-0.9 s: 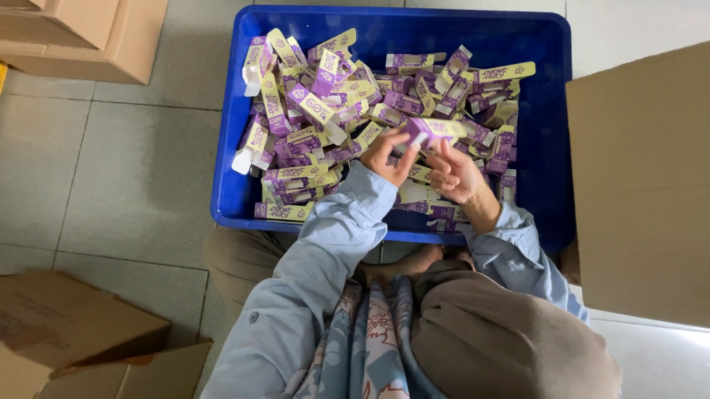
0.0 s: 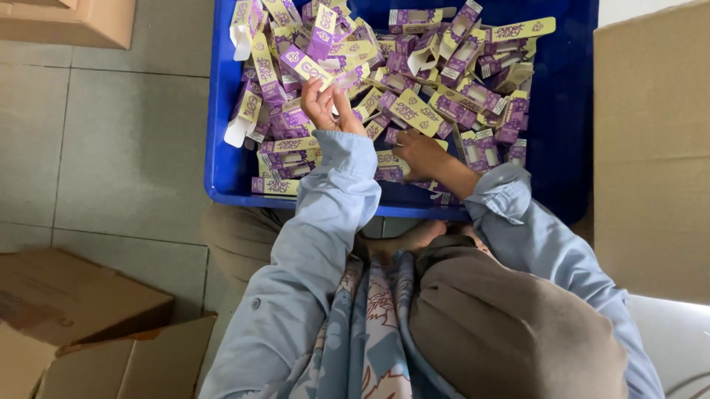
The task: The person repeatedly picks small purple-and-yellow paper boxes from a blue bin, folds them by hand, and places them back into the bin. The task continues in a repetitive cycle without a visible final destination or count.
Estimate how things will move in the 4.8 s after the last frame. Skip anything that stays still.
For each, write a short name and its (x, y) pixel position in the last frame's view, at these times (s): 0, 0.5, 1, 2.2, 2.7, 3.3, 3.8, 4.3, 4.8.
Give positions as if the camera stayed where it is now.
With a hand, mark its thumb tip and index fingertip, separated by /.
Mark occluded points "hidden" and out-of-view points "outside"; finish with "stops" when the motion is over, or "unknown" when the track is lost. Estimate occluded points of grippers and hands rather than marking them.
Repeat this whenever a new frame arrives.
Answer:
purple-and-yellow paper box: (390, 162) (403, 161) (416, 144) (386, 117) (409, 111) (404, 92) (420, 110) (423, 119) (421, 118)
left hand: (339, 87)/(320, 81) (339, 90)/(326, 85) (349, 89)/(342, 87) (423, 109)/(398, 115) (415, 102)/(402, 108) (414, 107)/(395, 91) (430, 126)/(417, 81) (435, 138)/(423, 89) (433, 135)/(415, 89)
right hand: (403, 179)/(396, 151) (420, 181)/(410, 150) (411, 180)/(390, 153) (385, 156)/(388, 142) (396, 141)/(401, 138) (426, 107)/(437, 76) (418, 114)/(425, 87) (415, 116)/(424, 97) (414, 120)/(434, 96)

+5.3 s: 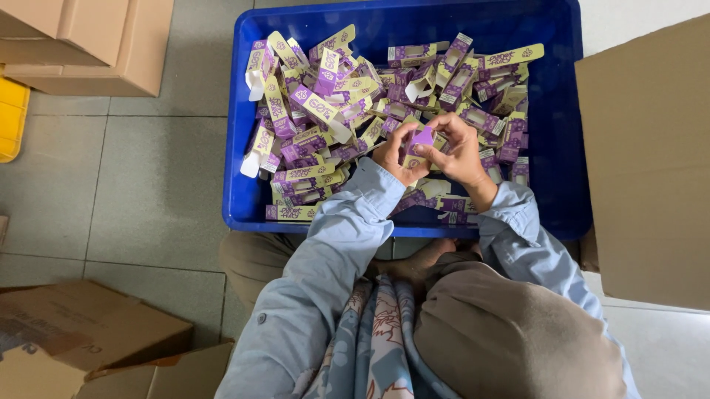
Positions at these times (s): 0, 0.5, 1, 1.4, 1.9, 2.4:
left hand: (434, 160)/(419, 125) (430, 157)/(418, 143) (428, 158)/(416, 146) (426, 156)/(414, 145) (424, 159)/(414, 151) (420, 169)/(417, 158)
right hand: (413, 148)/(427, 127) (413, 150)/(418, 144) (418, 151)/(423, 142) (421, 154)/(419, 144) (423, 156)/(424, 148) (423, 156)/(421, 155)

